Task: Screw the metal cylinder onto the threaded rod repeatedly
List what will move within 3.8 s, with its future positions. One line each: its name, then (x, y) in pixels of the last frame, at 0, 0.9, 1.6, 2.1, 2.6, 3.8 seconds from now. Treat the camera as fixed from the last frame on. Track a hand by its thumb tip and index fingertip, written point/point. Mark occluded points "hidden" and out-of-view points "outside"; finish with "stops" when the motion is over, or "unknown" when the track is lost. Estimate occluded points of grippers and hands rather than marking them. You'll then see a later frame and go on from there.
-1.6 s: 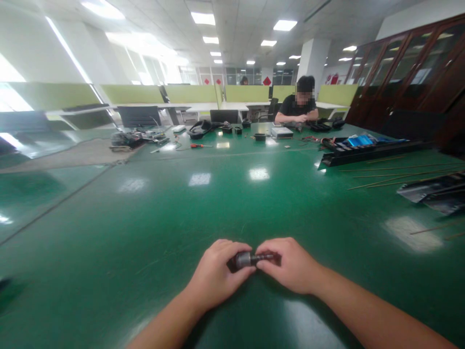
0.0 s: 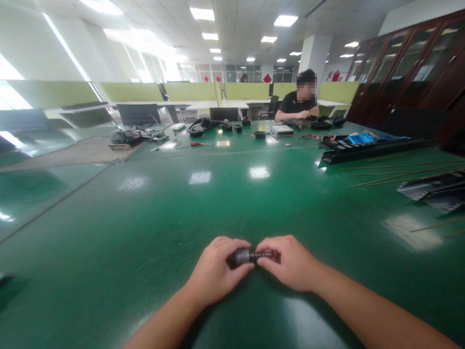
small dark metal nut: (256, 256) (257, 256) (258, 255) (258, 255) (260, 253) (267, 246)
right hand: (260, 261)/(256, 260) (260, 263)/(256, 260) (260, 263)/(257, 261) (260, 262)/(257, 260) (261, 261)/(260, 258) (267, 252)/(266, 251)

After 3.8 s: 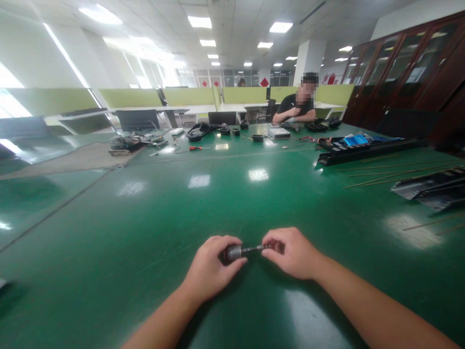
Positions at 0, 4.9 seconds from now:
right hand: (264, 253)/(263, 252) (255, 297)/(239, 279)

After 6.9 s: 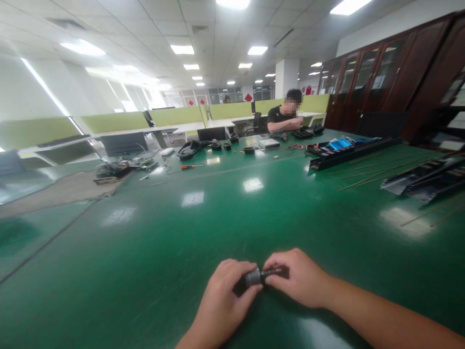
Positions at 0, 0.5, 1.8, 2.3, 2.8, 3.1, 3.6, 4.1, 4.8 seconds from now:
small dark metal nut: (264, 275) (265, 274) (265, 272) (264, 272) (265, 271) (265, 270) (267, 269) (268, 268) (271, 266)
right hand: (269, 280)/(264, 278) (269, 279)/(265, 277) (269, 278)/(268, 276) (270, 277)/(268, 275) (270, 275)/(268, 274) (271, 275)/(269, 273) (272, 274)/(269, 273) (273, 274)/(270, 272) (275, 271)/(272, 270)

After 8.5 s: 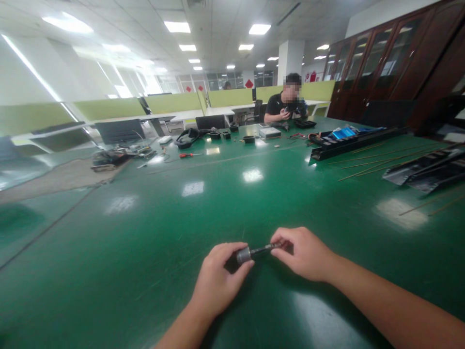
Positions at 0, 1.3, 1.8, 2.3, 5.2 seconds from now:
metal cylinder with threaded rod: (243, 255) hidden hidden hidden outside
small dark metal nut: (272, 246) hidden hidden (261, 286) hidden
right hand: (274, 252)/(272, 252) (267, 255)/(264, 255) (266, 262)/(262, 262) (266, 302)/(250, 291) (261, 302)/(250, 291)

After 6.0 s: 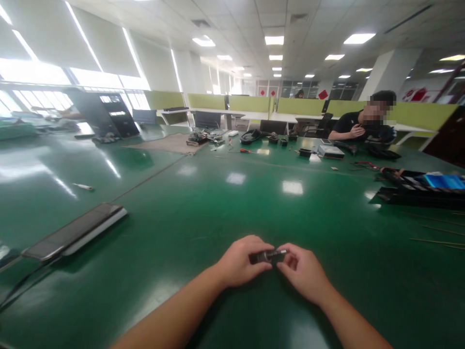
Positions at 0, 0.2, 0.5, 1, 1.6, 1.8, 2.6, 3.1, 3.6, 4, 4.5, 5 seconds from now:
right hand: (280, 265)/(277, 258) (279, 266)/(274, 258) (279, 267)/(274, 260) (277, 267)/(272, 260) (276, 266)/(273, 265) (276, 267)/(274, 267) (276, 267)/(275, 269) stops

